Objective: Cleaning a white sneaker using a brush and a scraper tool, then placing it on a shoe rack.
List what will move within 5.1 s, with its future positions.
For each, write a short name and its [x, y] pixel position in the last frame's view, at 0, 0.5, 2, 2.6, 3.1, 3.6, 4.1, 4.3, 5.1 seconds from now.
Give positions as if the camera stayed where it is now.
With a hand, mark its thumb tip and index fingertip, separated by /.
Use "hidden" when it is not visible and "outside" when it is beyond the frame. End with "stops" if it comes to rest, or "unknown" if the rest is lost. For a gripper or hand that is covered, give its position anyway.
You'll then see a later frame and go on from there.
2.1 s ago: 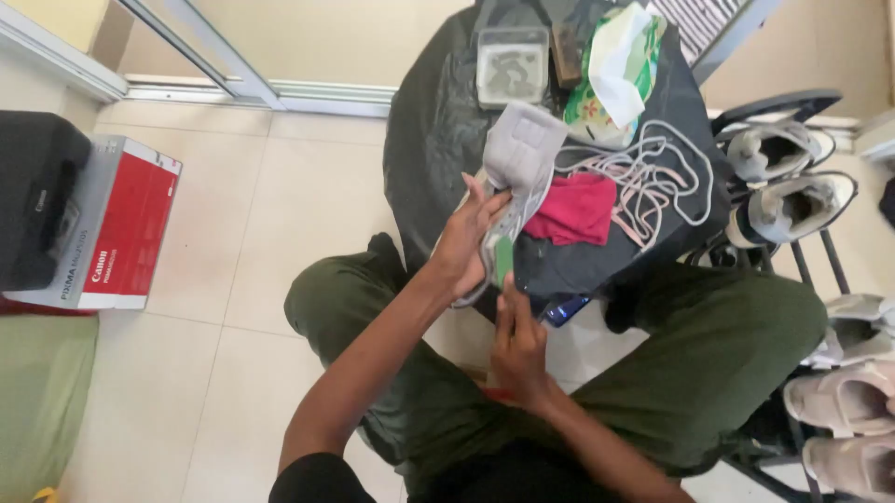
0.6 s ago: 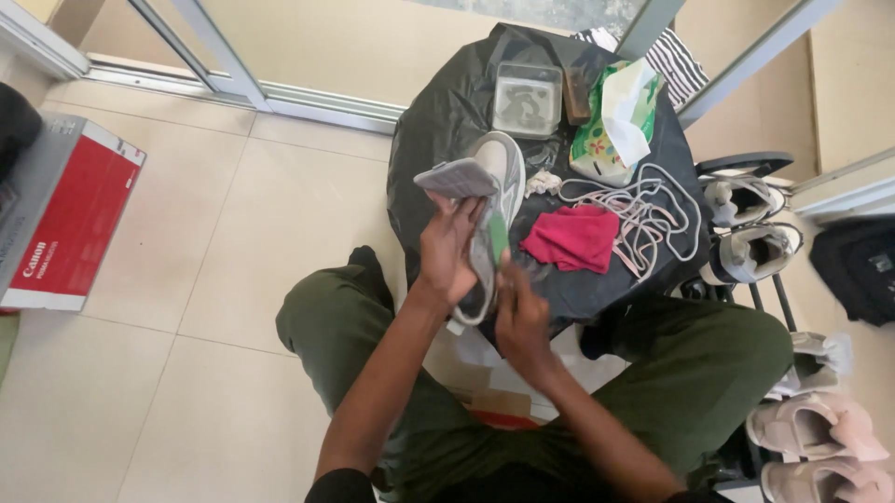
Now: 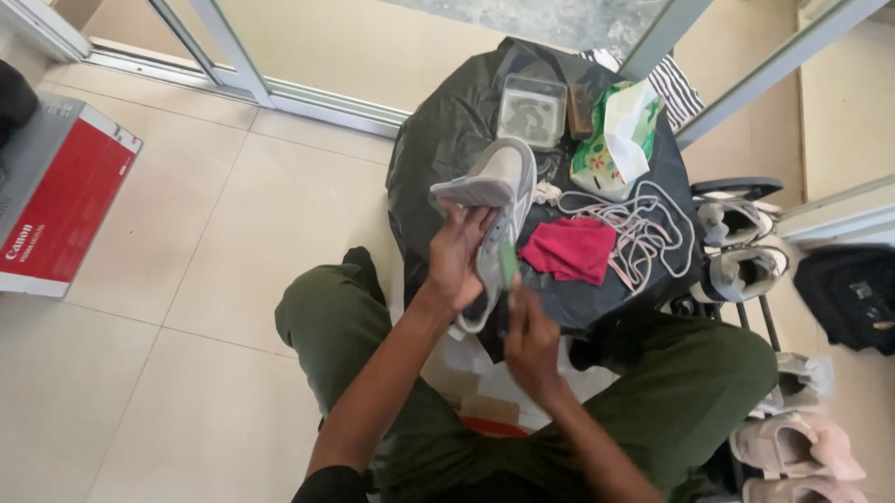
white and grey sneaker: [494, 224] [505, 228] [502, 232] [501, 227] [499, 240] [511, 229] [504, 231] [507, 232] [498, 259]
green scrub brush: [509, 265] [527, 229] [524, 222] [491, 294] [598, 251] [624, 261] [624, 265] [624, 269] [549, 130]
left hand: [440, 199]/[498, 190] [461, 206]/[510, 193] [451, 195]/[507, 184] [459, 201]/[492, 193] [555, 272]/[520, 220] [520, 345]/[500, 283] [514, 299]/[502, 290] [532, 297]/[509, 277] [489, 269]/[489, 269]
right hand: [516, 305]/[511, 292] [529, 265]/[531, 248] [521, 260]/[518, 246] [503, 337]/[497, 315] [605, 288]/[603, 274] [633, 292]/[633, 271] [631, 303]/[630, 284] [632, 308]/[633, 288] [554, 146]/[562, 136]

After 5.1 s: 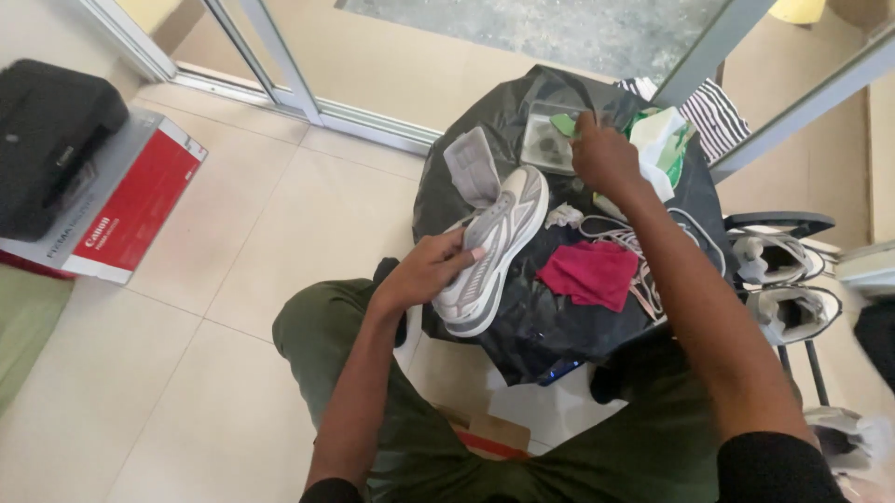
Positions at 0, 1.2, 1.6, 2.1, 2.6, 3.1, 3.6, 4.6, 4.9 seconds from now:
white and grey sneaker: [492, 245] [483, 202] [490, 204] [498, 205] [498, 207] [494, 204] [505, 212] [496, 226] [496, 223]
green scrub brush: [565, 126] [507, 291] [499, 303] [501, 308] [519, 275] [526, 264] [538, 283] [526, 320] [523, 318]
left hand: [481, 253]/[484, 254] [467, 220]/[465, 203] [474, 228]/[478, 212] [482, 231]/[483, 222] [490, 234]/[490, 227] [505, 237]/[502, 215] [548, 266]/[527, 249] [539, 280]/[517, 281] [538, 276]/[518, 283]
right hand: [569, 142]/[578, 133] [511, 329]/[509, 313] [498, 344]/[498, 323] [495, 350]/[497, 330] [514, 309]/[515, 293] [519, 295]/[525, 276] [548, 300]/[542, 287] [513, 355]/[526, 325] [508, 362]/[520, 325]

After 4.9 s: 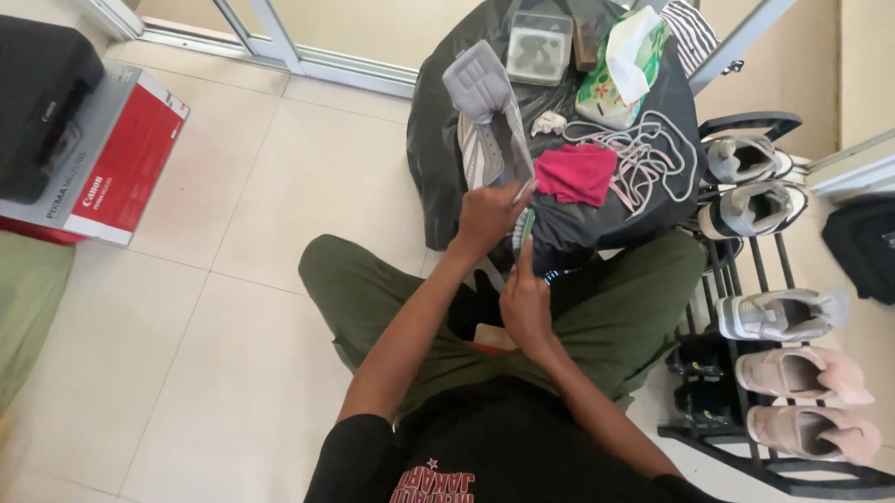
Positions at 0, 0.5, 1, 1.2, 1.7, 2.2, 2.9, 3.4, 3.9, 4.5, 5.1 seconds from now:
green scrub brush: [524, 232] [532, 204] [534, 198] [529, 210] [536, 194] [531, 222] [534, 197] [527, 227] [533, 201] [528, 226] [534, 197]
right hand: [514, 274]/[522, 238] [529, 238]/[537, 203] [524, 242]/[533, 203] [526, 248]/[533, 206] [530, 237]/[538, 197] [533, 270]/[536, 230] [531, 243]/[538, 202] [522, 277]/[527, 236] [529, 248]/[541, 205] [519, 276]/[534, 234] [535, 236]/[540, 196]

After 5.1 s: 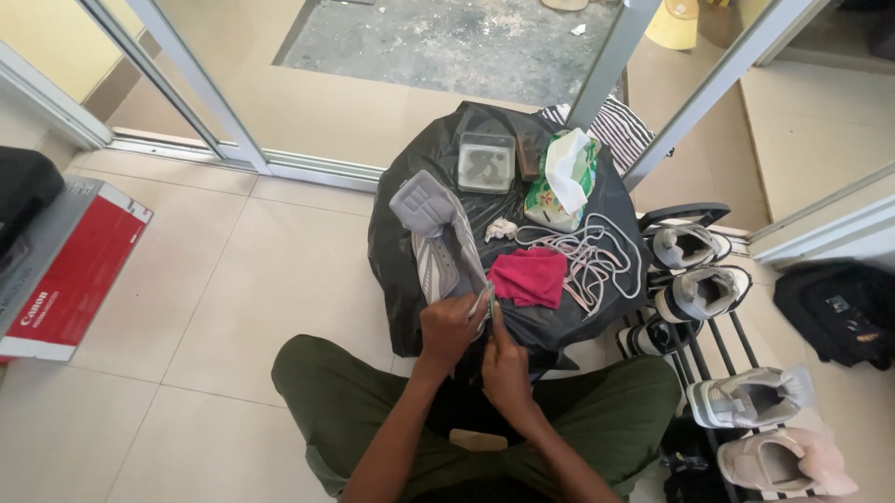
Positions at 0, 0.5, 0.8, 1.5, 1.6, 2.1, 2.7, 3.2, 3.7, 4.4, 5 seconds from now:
green scrub brush: [492, 305] [490, 319] [491, 305] [492, 305] [491, 314] [486, 339] [491, 309] [482, 345] [490, 309] [487, 319] [481, 338]
right hand: [497, 344]/[498, 303] [486, 372]/[495, 327] [492, 354]/[499, 311] [492, 344]/[493, 304] [487, 363]/[498, 322] [486, 388]/[494, 346] [489, 353]/[493, 313] [475, 393]/[484, 355] [481, 353]/[487, 314] [477, 365]/[486, 326] [474, 391]/[481, 346]

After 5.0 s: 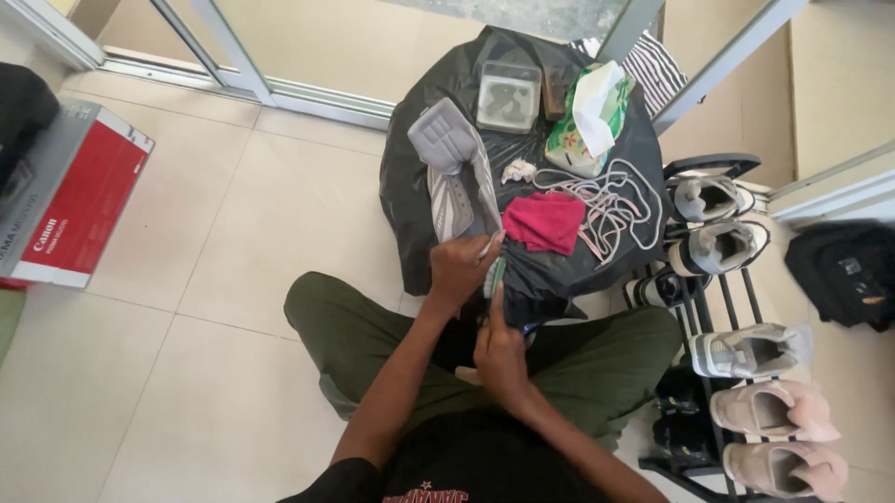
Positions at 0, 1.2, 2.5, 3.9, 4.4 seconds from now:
green scrub brush: [495, 279] [491, 294] [503, 254] stops
right hand: [485, 330]/[495, 288] [489, 342]/[498, 300] [494, 298]/[503, 257] [496, 303]/[503, 264] [496, 309]/[509, 265]

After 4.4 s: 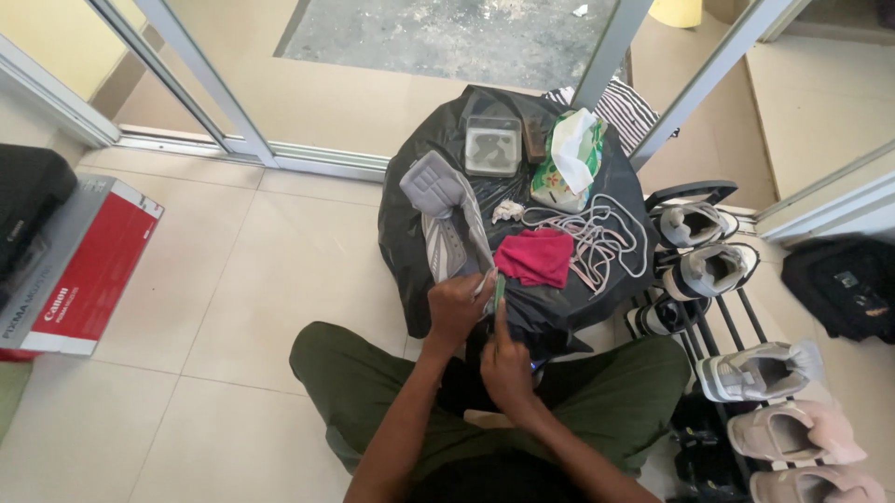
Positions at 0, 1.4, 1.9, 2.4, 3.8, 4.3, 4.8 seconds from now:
green scrub brush: [499, 293] [498, 294] [490, 321] [496, 296] [490, 323] [496, 304] [499, 291]
right hand: [495, 346]/[504, 302] [492, 339]/[502, 298] [487, 368]/[489, 328] [491, 341]/[496, 302] [485, 371]/[497, 329] [493, 349]/[503, 307] [492, 335]/[505, 294]

